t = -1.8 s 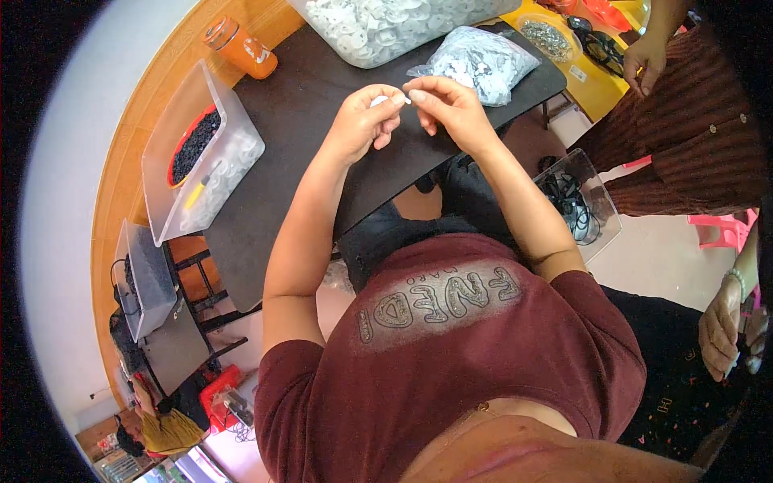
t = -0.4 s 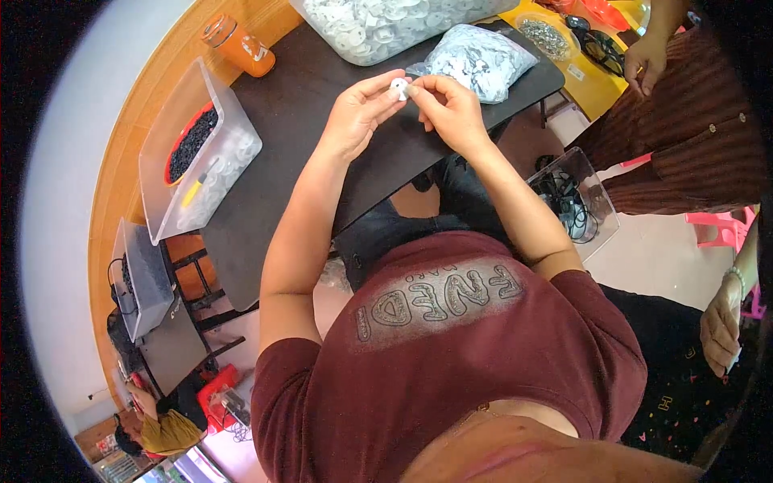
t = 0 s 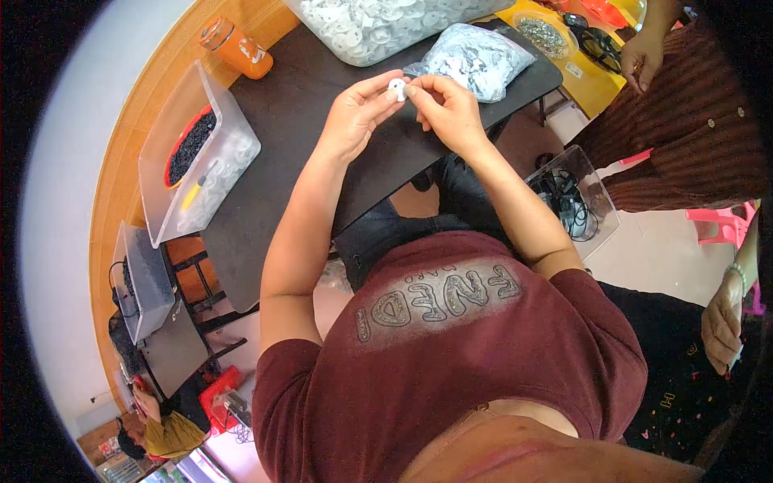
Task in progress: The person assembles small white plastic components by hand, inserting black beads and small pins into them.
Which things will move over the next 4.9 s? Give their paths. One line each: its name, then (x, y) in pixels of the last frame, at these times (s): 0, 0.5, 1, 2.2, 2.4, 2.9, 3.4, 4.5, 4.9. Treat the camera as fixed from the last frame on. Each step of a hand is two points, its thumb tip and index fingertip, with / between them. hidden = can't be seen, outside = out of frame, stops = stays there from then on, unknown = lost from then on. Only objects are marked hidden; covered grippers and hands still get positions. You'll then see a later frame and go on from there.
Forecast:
right hand: (409, 90)/(408, 90) (408, 93)/(408, 91) (409, 91)/(408, 92) (410, 91)/(408, 93) (418, 91)/(414, 93) (396, 131)/(401, 126) stops

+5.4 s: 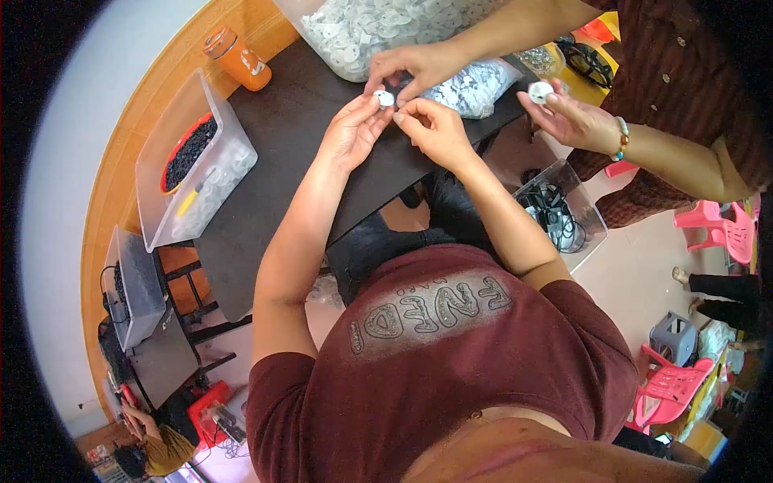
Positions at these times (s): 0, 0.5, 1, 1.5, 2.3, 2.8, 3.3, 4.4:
white plastic disc: (385, 99) (397, 76) hidden hidden hidden hidden hidden hidden
white plastic disc: hidden hidden hidden hidden hidden hidden outside (336, 108)
left hand: (373, 99)/(383, 90) (374, 98)/(384, 90) (371, 86)/(380, 76) outside (375, 20)/(379, 1) outside outside (340, 115)/(340, 101)
right hand: (397, 119)/(402, 121) (395, 125)/(400, 124) (392, 129)/(398, 126) (396, 129)/(399, 128) (392, 130)/(397, 128) (393, 130)/(398, 129) (388, 131)/(394, 131) (444, 90)/(447, 84)

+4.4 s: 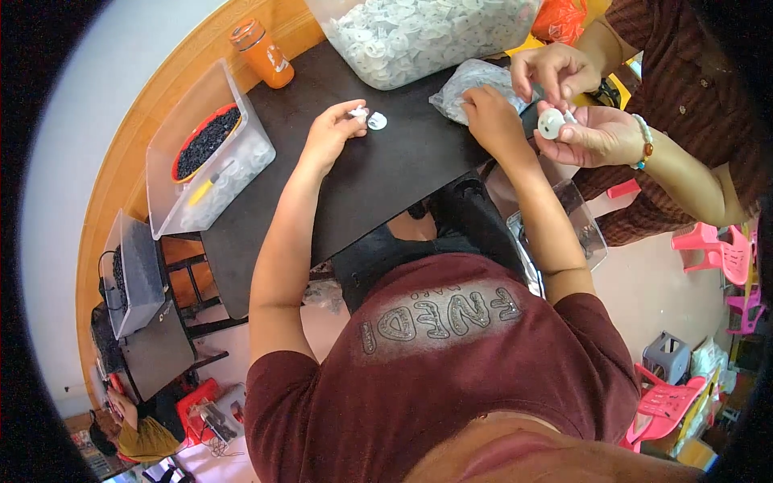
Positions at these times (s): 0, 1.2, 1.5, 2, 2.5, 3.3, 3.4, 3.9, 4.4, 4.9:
white plastic disc: (359, 114) (377, 130) (373, 129) (386, 131) (398, 118) stops
left hand: (362, 120)/(362, 107) (400, 122)/(402, 126) (400, 123)/(401, 125) (382, 116)/(402, 112) (391, 117)/(401, 105) (395, 122)/(399, 107) (395, 124)/(399, 107) (398, 127)/(399, 109) stops
right hand: (465, 105)/(468, 100) (416, 115)/(415, 125) (412, 113)/(410, 125) (413, 115)/(413, 121) (408, 117)/(407, 118) stops

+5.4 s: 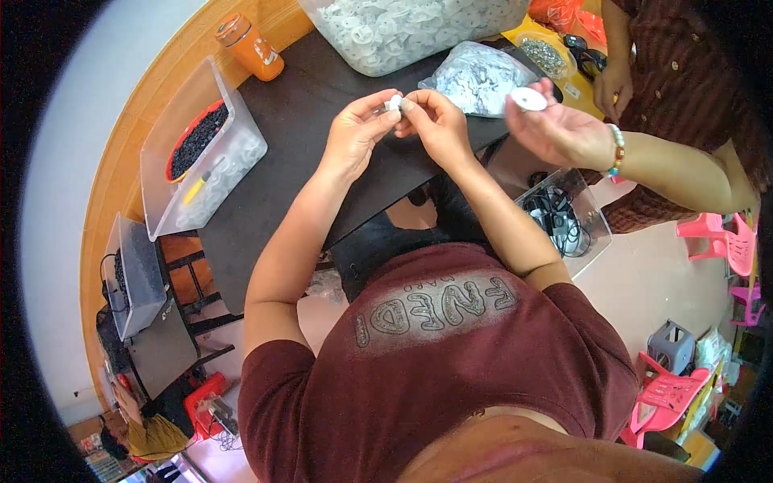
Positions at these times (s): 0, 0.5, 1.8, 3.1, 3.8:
white plastic disc: (394, 104) (395, 104) (387, 98) (528, 24) (524, 40)
left hand: (392, 113)/(394, 94) (392, 113)/(394, 95) (383, 104)/(386, 88) (504, 3)/(517, 28) (506, 29)/(518, 30)
right hand: (405, 103)/(400, 104) (407, 104)/(403, 104) (406, 110)/(398, 97) (401, 106)/(405, 89) (400, 108)/(407, 88)

